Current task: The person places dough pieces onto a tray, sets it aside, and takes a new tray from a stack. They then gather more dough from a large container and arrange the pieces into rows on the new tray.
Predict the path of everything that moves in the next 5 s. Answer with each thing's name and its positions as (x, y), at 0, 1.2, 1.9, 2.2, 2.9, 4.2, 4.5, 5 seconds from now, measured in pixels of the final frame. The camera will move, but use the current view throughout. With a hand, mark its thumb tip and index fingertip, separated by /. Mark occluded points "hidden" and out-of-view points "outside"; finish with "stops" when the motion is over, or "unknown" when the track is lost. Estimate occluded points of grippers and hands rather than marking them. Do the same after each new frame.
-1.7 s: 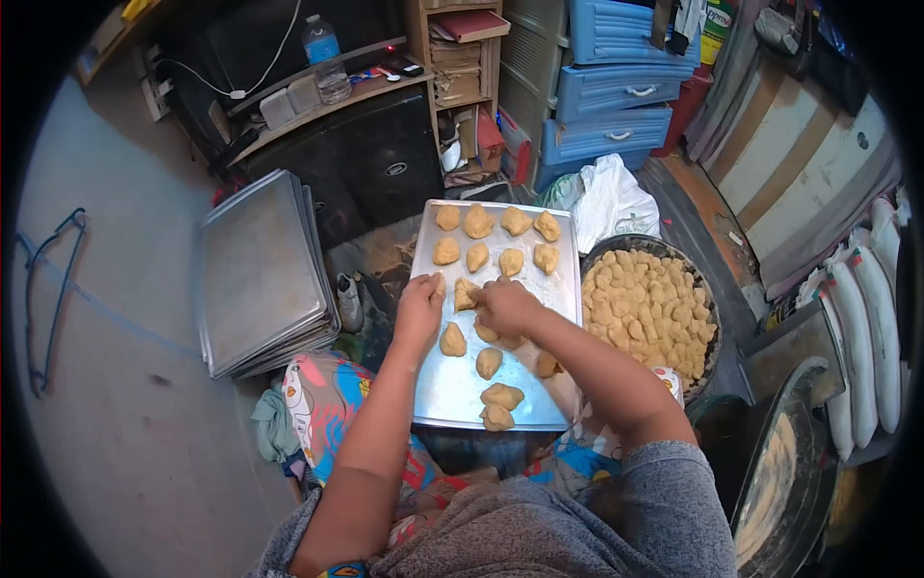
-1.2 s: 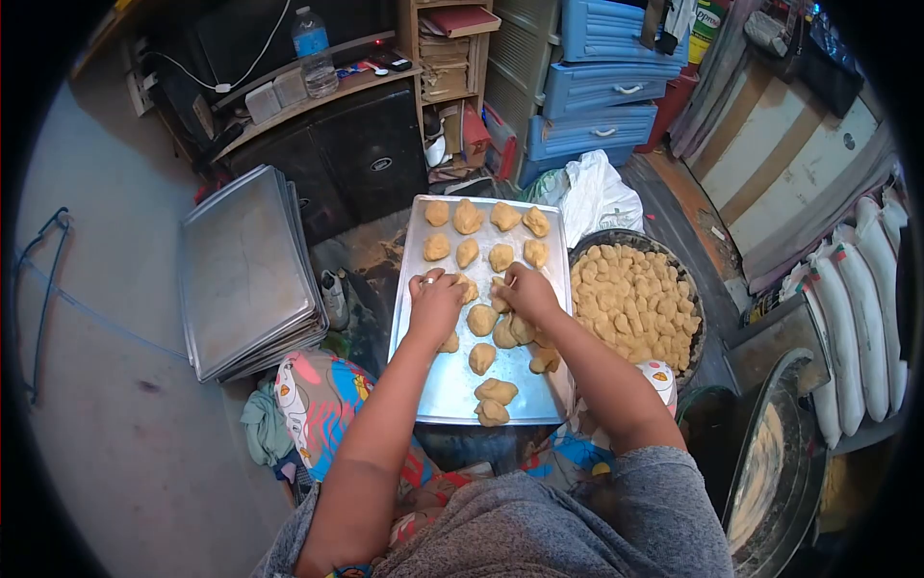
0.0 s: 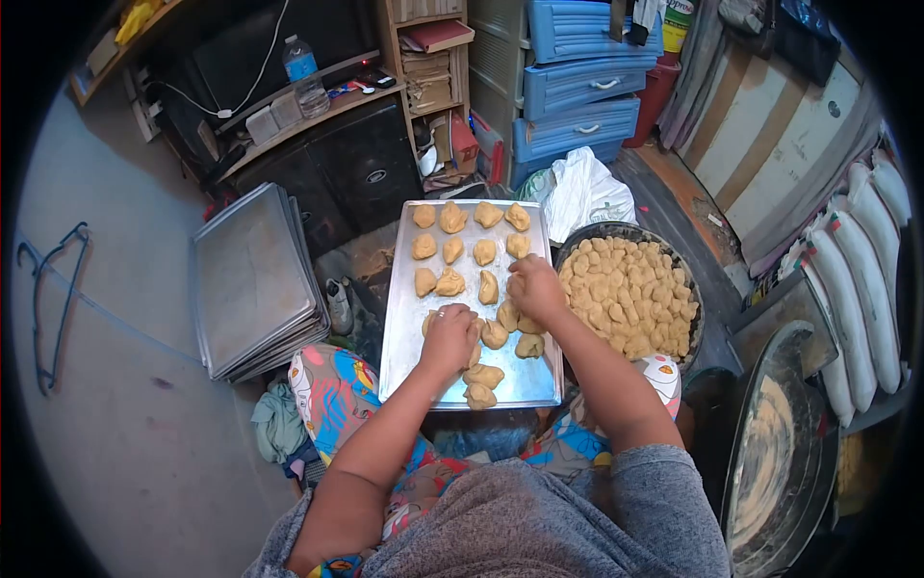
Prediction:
dough piece: (494, 334) (494, 334) (453, 323) stops
dough piece: (508, 315) (480, 301) (491, 320) stops
dough piece: (472, 354) (472, 354) (472, 354) (472, 354) (464, 354) (409, 361) stops
dough piece: (484, 376) (484, 376) (484, 376) (484, 376) (484, 376) (451, 361) stops
dough piece: (528, 345) (528, 345) (528, 345) (528, 345) hidden hidden (526, 358) (517, 367)
dough piece: (479, 396) (479, 396) (479, 396) (479, 396) (479, 396) (479, 396) (485, 400) (541, 355)
left hand: (479, 330)/(479, 319) (418, 338)/(424, 316) (453, 325)/(458, 321) (454, 321)/(454, 313) (488, 364)/(487, 340) (476, 401)/(471, 377) (481, 417)/(487, 393) (480, 372)/(469, 352)
right hand: (512, 283)/(513, 268) (482, 308)/(481, 289) (520, 339)/(524, 315) (516, 313)/(527, 309) (518, 328)/(521, 311) (490, 360)/(497, 353) (530, 361)/(529, 351) (531, 367)/(530, 346)

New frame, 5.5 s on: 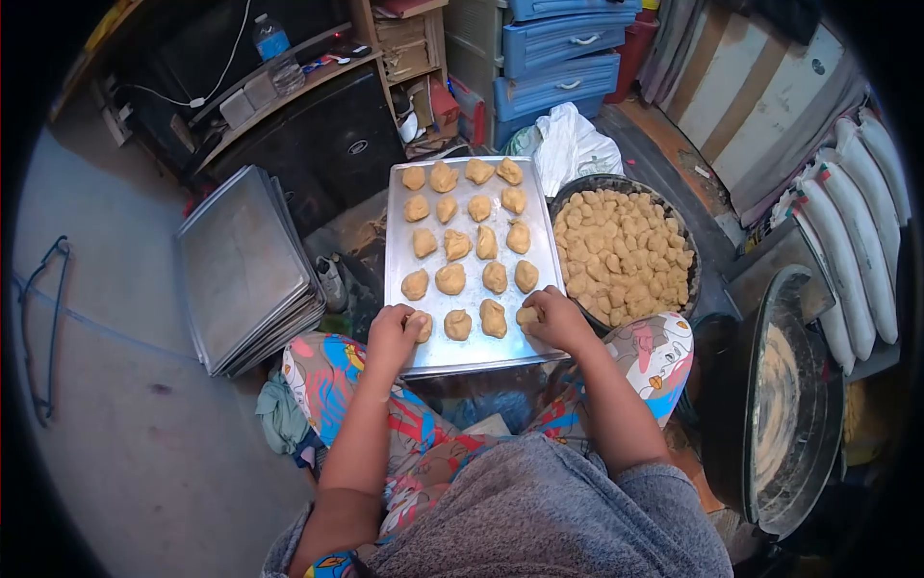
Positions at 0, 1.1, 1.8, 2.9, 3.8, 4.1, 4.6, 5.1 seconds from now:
metal baking tray: (245, 267) (245, 267) (245, 267) (245, 267) (245, 277) (247, 271) (352, 240) (476, 258)
left hand: (424, 321)/(413, 316) (430, 245)/(420, 225) (342, 281)/(317, 262) (289, 336)/(283, 324) (281, 334)/(278, 335) (278, 338)/(260, 329) (278, 345)/(287, 331) (388, 303)/(384, 304)
right hand: (527, 332)/(526, 306) (524, 293)/(521, 266) (486, 286)/(489, 257) (395, 357)/(386, 338) (307, 295)/(320, 294) (306, 288)/(320, 284) (455, 241)/(446, 238) (574, 337)/(577, 332)

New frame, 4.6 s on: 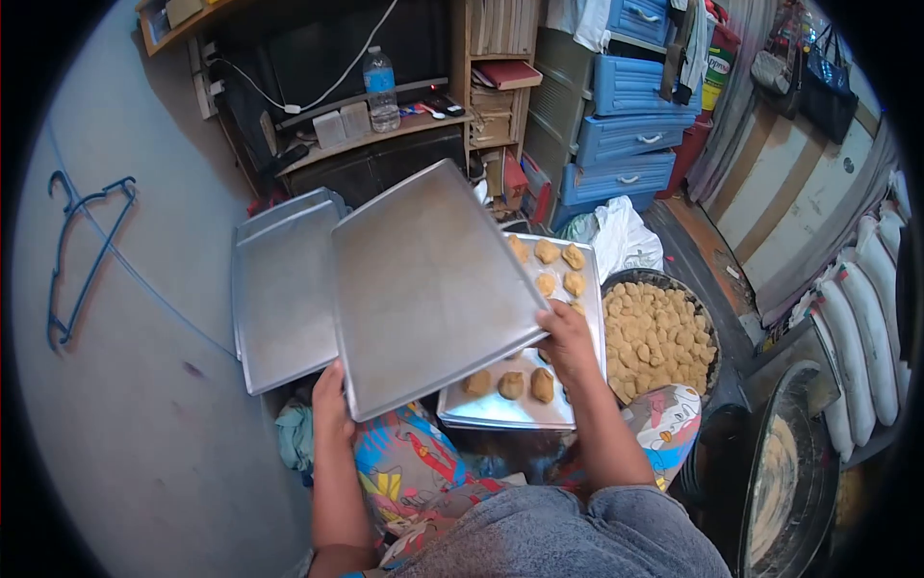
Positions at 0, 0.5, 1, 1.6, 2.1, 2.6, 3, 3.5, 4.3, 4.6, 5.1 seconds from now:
metal baking tray: (430, 289) (533, 329) stops
left hand: (342, 366)/(350, 355) (453, 354)/(446, 353) (449, 359)/(444, 361) (479, 202)/(448, 161) (518, 312)/(490, 282) (647, 297)/(632, 290) (631, 310)/(616, 299) (664, 327)/(654, 304) (647, 358)/(647, 346) (637, 356)/(647, 327) (629, 360)/(644, 336)
right hand: (541, 311)/(530, 307) (608, 411)/(611, 407) (609, 393)/(612, 386) (745, 236)/(793, 199) (539, 315)/(564, 287) (666, 332)/(681, 318) (660, 341)/(678, 327) (660, 337)/(678, 325) (650, 370)/(651, 348) stops

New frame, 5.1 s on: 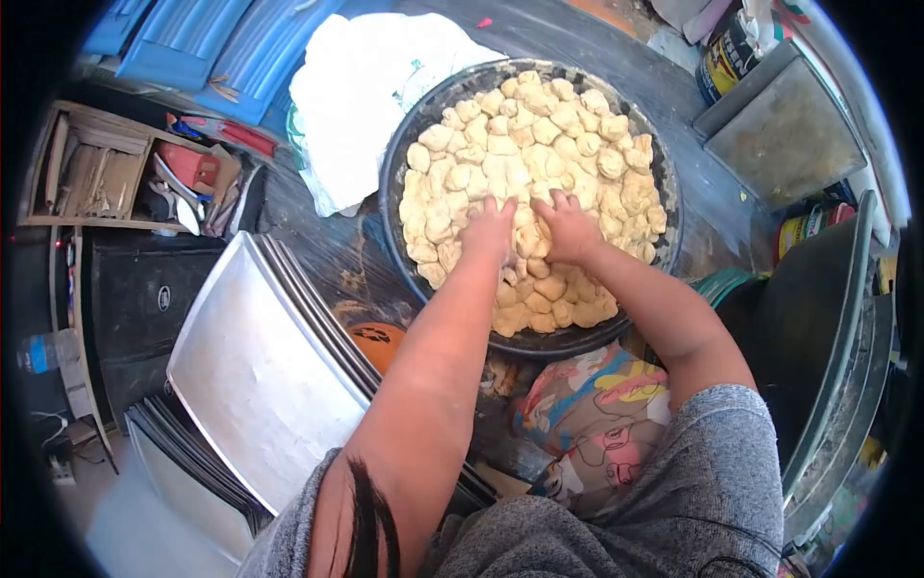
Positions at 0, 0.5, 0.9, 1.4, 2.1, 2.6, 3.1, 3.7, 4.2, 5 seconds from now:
clump of dough pieces: (530, 236) (503, 174) (267, 409) (314, 423) (338, 419) stops
dough piece: hidden hidden hidden (261, 502) (185, 396) (184, 400) stops
dough piece: hidden hidden hidden hidden (201, 365) (193, 389) hidden hidden (204, 344) (200, 361)
dough piece: hidden hidden hidden hidden hidden (207, 395) (211, 355) (216, 333) stops
dough piece: hidden hidden hidden hidden hidden (263, 431) (255, 420) (234, 304) stops
left hand: (508, 264)/(510, 199) (470, 216)/(455, 156) (241, 528)/(184, 490) (274, 506)/(248, 471) (197, 394)/(188, 378) (187, 398)/(168, 383) (205, 364)/(196, 352) (202, 347)/(197, 324) (215, 355)/(197, 337) (267, 470)/(263, 455)
right hand: (551, 257)/(534, 202) (537, 208)/(509, 146) (292, 543)/(201, 511) (273, 480)/(232, 426) (217, 386)/(198, 360) (205, 400)/(196, 381) (279, 425)/(252, 407) (250, 318)/(228, 290) (255, 328)/(227, 298) (262, 415)/(242, 387)

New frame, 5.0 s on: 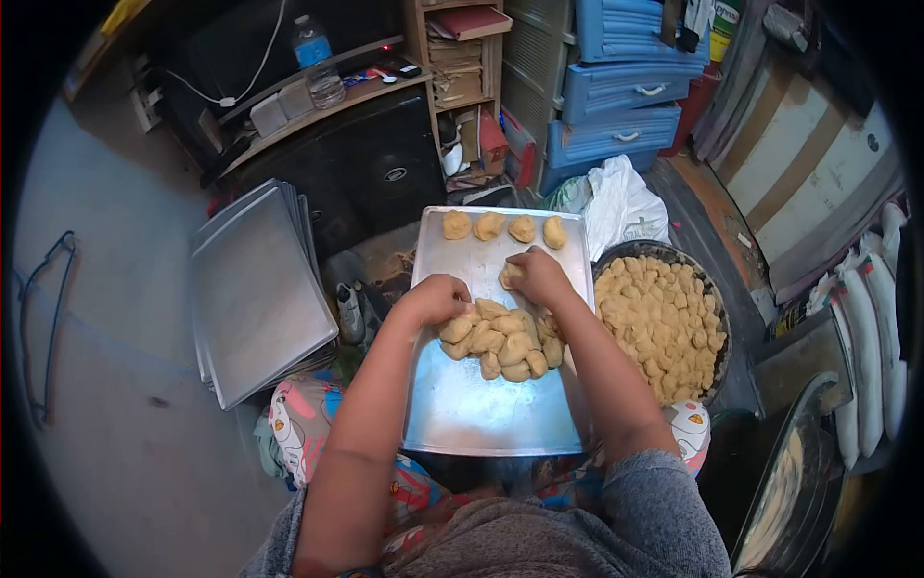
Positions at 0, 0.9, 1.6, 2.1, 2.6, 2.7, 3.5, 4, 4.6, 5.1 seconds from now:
dough piece: (462, 308) (449, 260) stops
dough piece: (511, 276) (481, 259) (490, 260) hidden hidden hidden (486, 260) stops
dough piece: hidden hidden hidden hidden hidden hidden (453, 347) (447, 309) (447, 292) (442, 296)
dough piece: hidden hidden (522, 313) (522, 313) (522, 313) (522, 313) (485, 299) stops
dough piece: hidden hidden hidden hidden hidden hidden hidden (478, 345) (490, 328) (519, 302)
left hand: (466, 313)/(465, 305) (443, 264)/(445, 253) (491, 282)/(491, 265) (525, 275)/(528, 265) (511, 282)/(512, 266) (510, 283)/(511, 268) (454, 347)/(451, 341) (438, 318)/(441, 297) (445, 296)/(439, 290) (500, 310)/(498, 300)
right hand: (511, 284)/(511, 263) (521, 257)/(524, 251) (550, 274)/(553, 257) (557, 264)/(558, 251) (544, 274)/(542, 267) (544, 275)/(543, 268) (501, 295)/(499, 276) (517, 286)/(516, 260) (489, 324)/(484, 319) (539, 295)/(550, 277)

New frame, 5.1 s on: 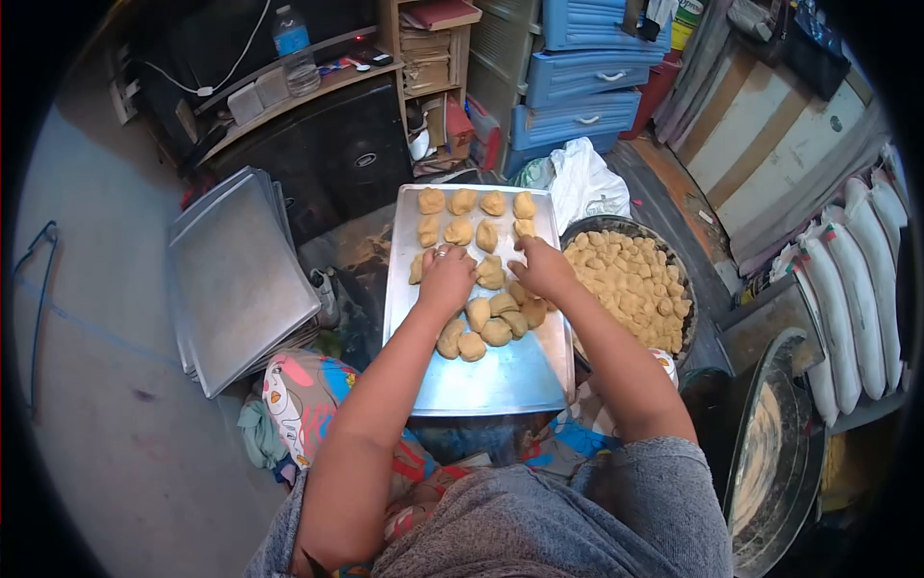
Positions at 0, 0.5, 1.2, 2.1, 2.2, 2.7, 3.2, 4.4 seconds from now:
left hand: (476, 276)/(472, 267) (490, 250)/(482, 242) (502, 267)/(497, 259) (433, 260)/(419, 245) (453, 263)/(442, 245) (522, 288)/(521, 270) (503, 284)/(502, 265) (424, 316)/(423, 291)
right hand: (511, 259)/(520, 244) (531, 262)/(540, 252) (523, 271)/(520, 263) (545, 261)/(547, 249) (549, 287)/(557, 271) (541, 307)/(539, 300) (520, 282)/(515, 266) (450, 315)/(457, 299)

